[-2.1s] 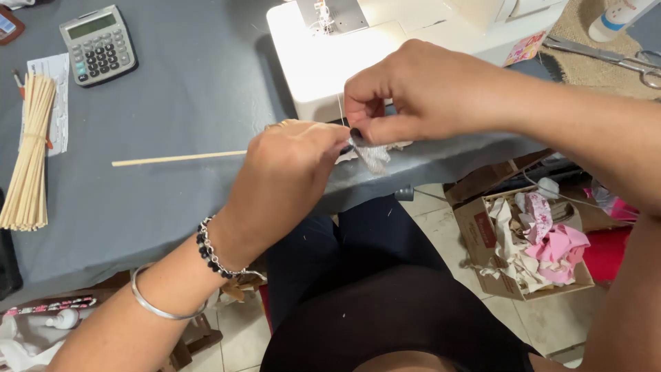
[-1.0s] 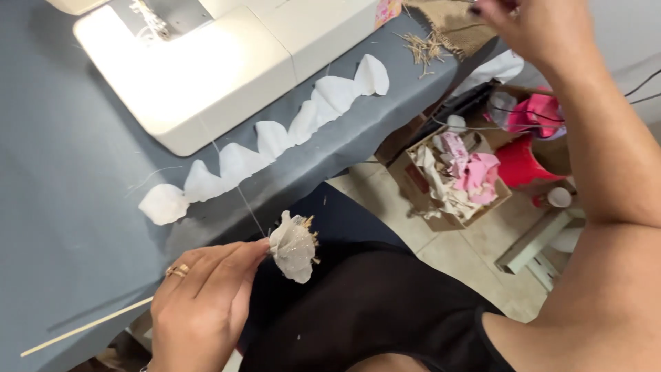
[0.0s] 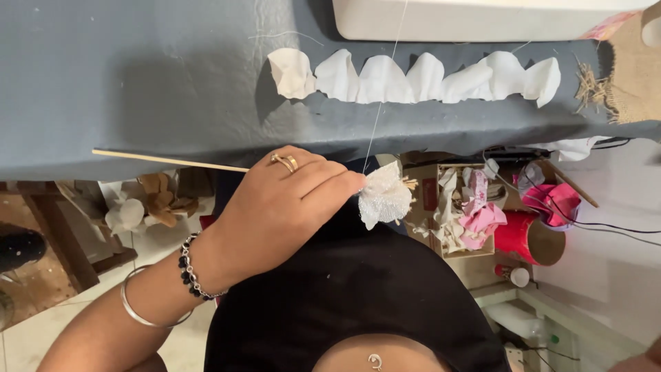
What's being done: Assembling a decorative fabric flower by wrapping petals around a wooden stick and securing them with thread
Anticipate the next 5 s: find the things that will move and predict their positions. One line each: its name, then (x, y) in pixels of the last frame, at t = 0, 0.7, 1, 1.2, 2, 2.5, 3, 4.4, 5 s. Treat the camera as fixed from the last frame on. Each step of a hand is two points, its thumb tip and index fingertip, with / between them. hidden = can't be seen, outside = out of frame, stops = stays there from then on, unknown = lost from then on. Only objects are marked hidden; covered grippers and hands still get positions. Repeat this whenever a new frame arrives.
white fabric flower on a wooden stick: (382, 194) (379, 199) (385, 208) (383, 224) (420, 207) (403, 211) (413, 237) (372, 180) (380, 159)
metal scissors: hidden (425, 177) (443, 175) (538, 165) hidden hidden hidden (646, 65) (646, 65)
left hand: (345, 178)/(356, 182) (344, 195)/(355, 188) (338, 202)/(355, 194) (344, 215)/(354, 212) (395, 222)/(397, 213) (373, 224)/(382, 209) (381, 221)/(387, 221) (349, 186)/(352, 177) (333, 179)/(337, 163)
right hand: (630, 232)/(596, 178) (471, 232)/(471, 189) (483, 227)/(496, 184) (562, 205)/(542, 187) (451, 279)/(414, 166) (387, 220)/(394, 207) (439, 179)/(417, 182) (365, 185)/(377, 184) (372, 172)/(371, 157)

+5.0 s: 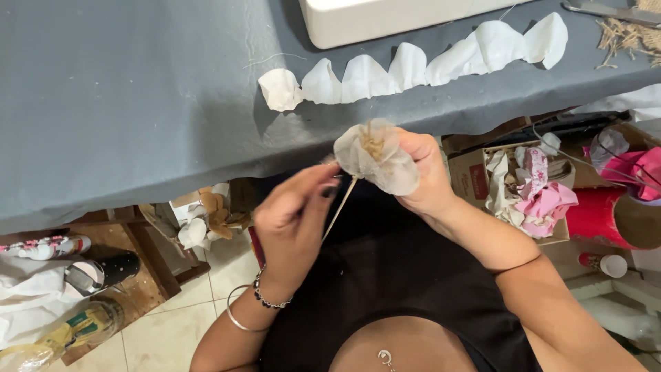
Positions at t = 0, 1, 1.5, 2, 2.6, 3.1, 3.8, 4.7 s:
white fabric flower on a wooden stick: (373, 157) (352, 178) (345, 184) (363, 179) (360, 207) (356, 221) (351, 226) (370, 237)
left hand: (326, 182)/(329, 167) (338, 175)/(331, 182) (336, 190)/(329, 191) (339, 197)/(336, 188) (341, 206)/(341, 193) (341, 209)/(343, 206) (330, 208)/(337, 205) (343, 222)/(353, 218)
right hand: (366, 170)/(365, 156) (345, 197)/(361, 178) (346, 194)/(361, 182) (353, 192)/(366, 178) (363, 196)/(368, 187) (377, 197)/(363, 186) (372, 202)/(365, 202) (390, 225)/(368, 221)

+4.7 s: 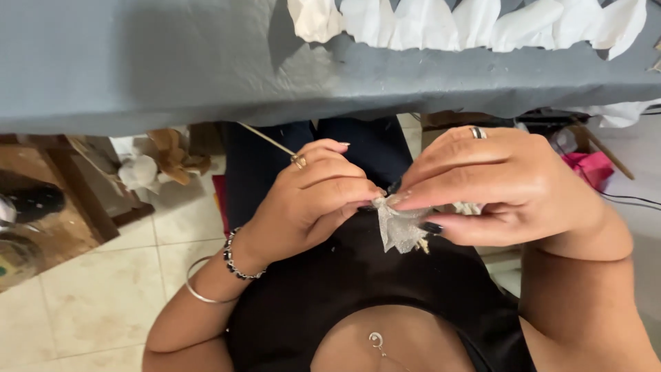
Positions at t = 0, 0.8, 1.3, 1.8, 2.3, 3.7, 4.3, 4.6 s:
white fabric flower on a wooden stick: (401, 222) (376, 200) (377, 186) (365, 178) (339, 163) (364, 165) (355, 158) (360, 159)
left hand: (364, 199)/(375, 194) (349, 183)/(361, 183) (352, 172)/(358, 167) (346, 176)/(348, 164) (353, 176)/(354, 151) (339, 168)/(347, 160) (344, 171)/(350, 162) (346, 173)/(349, 163)
right hand: (433, 214)/(406, 205) (436, 173)/(389, 148) (386, 192)/(395, 134) (369, 220)/(406, 117) (372, 182)/(416, 109) (402, 179)/(407, 186) (402, 156)/(429, 125) (382, 157)/(392, 143)

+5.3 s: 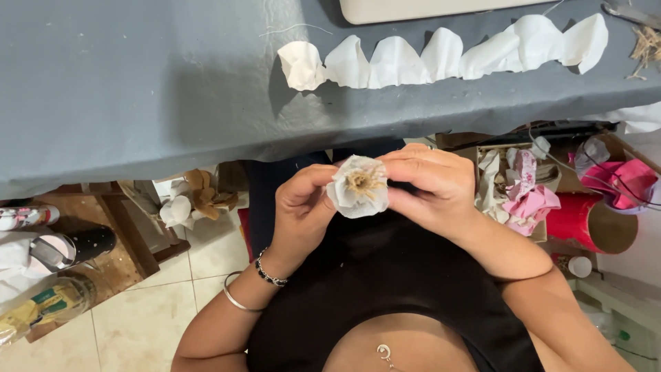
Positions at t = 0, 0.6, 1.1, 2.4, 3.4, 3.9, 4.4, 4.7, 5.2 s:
white fabric flower on a wooden stick: (359, 186) (345, 204) (236, 195) (326, 159) (309, 146) (314, 149) (319, 153) (310, 170) (321, 167)
strip of white fabric petals: (442, 56) (442, 56) (435, 61) (443, 101) (408, 144) (415, 138) (397, 153) (393, 161) (395, 146)
left hand: (341, 192)/(344, 182) (327, 204)/(327, 190) (258, 216)/(221, 180) (290, 173)/(286, 166) (280, 165)/(269, 143) (287, 161)/(277, 141) (291, 182)/(290, 163) (273, 183)/(274, 153) (310, 186)/(316, 165)
right hand: (367, 194)/(372, 178) (375, 183)/(367, 175) (304, 75)/(283, 20) (321, 127)/(296, 134) (332, 151)/(285, 116) (300, 176)/(279, 114) (311, 168)/(295, 139) (311, 183)/(292, 150) (313, 188)/(280, 152)

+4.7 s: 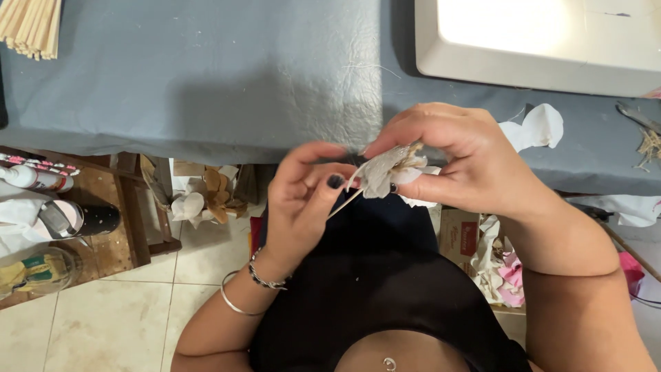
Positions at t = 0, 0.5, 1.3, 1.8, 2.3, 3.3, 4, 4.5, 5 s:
white fabric flower on a wooden stick: (388, 170) (388, 174) (370, 164) (366, 172) (344, 170) (382, 158) (353, 158) (324, 172) (322, 187)
strip of white fabric petals: (436, 188) (442, 175) (434, 192) (447, 175) (434, 190) (437, 172) (447, 188) (434, 177) (422, 188)
left hand: (340, 180)/(343, 156) (368, 191)/(374, 175) (352, 184)/(352, 168) (359, 179)/(356, 174) (348, 174)/(345, 171) (362, 179)/(346, 152) (350, 179)/(345, 161) (344, 181)/(333, 156) (343, 184)/(335, 171)
right hand: (390, 180)/(373, 152) (391, 185)/(362, 152) (406, 164)/(395, 151) (400, 169)/(399, 156) (379, 200)/(384, 154) (388, 181)/(391, 146) (418, 198)/(391, 140) (396, 169)/(393, 161) (389, 170)/(397, 166)

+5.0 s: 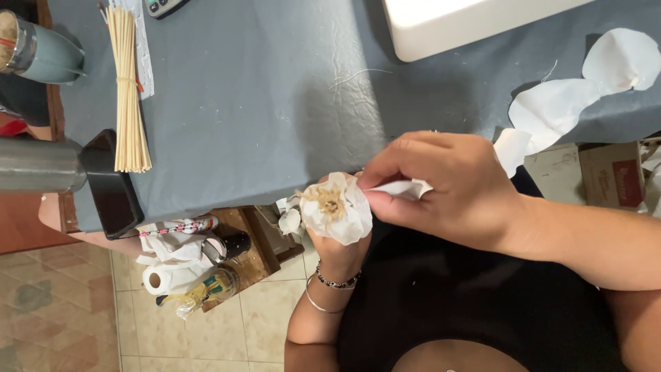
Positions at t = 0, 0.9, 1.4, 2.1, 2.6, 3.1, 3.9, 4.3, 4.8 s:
white fabric flower on a wooden stick: (335, 208) (342, 226) (362, 226) (372, 221) (360, 231) (332, 227) (376, 241) (373, 241) (362, 237)
strip of white fabric petals: (429, 188) (443, 184) (444, 192) (445, 195) (452, 192) (449, 197) (457, 194) (453, 194) (450, 205)
left hand: (353, 200)/(346, 188) (351, 201)/(351, 210) (368, 211)/(361, 213) (382, 211)/(365, 215) (360, 206)/(371, 198) (336, 202)/(349, 214) (379, 217)/(372, 219) (384, 218)/(375, 211) (374, 216)/(367, 221)
right hand: (363, 192)/(370, 186) (386, 175)/(386, 173) (382, 194)/(385, 189) (391, 196)/(382, 186) (405, 196)/(367, 183) (437, 200)/(394, 163) (391, 210)/(388, 197) (388, 208)/(391, 195) (400, 215)/(382, 205)

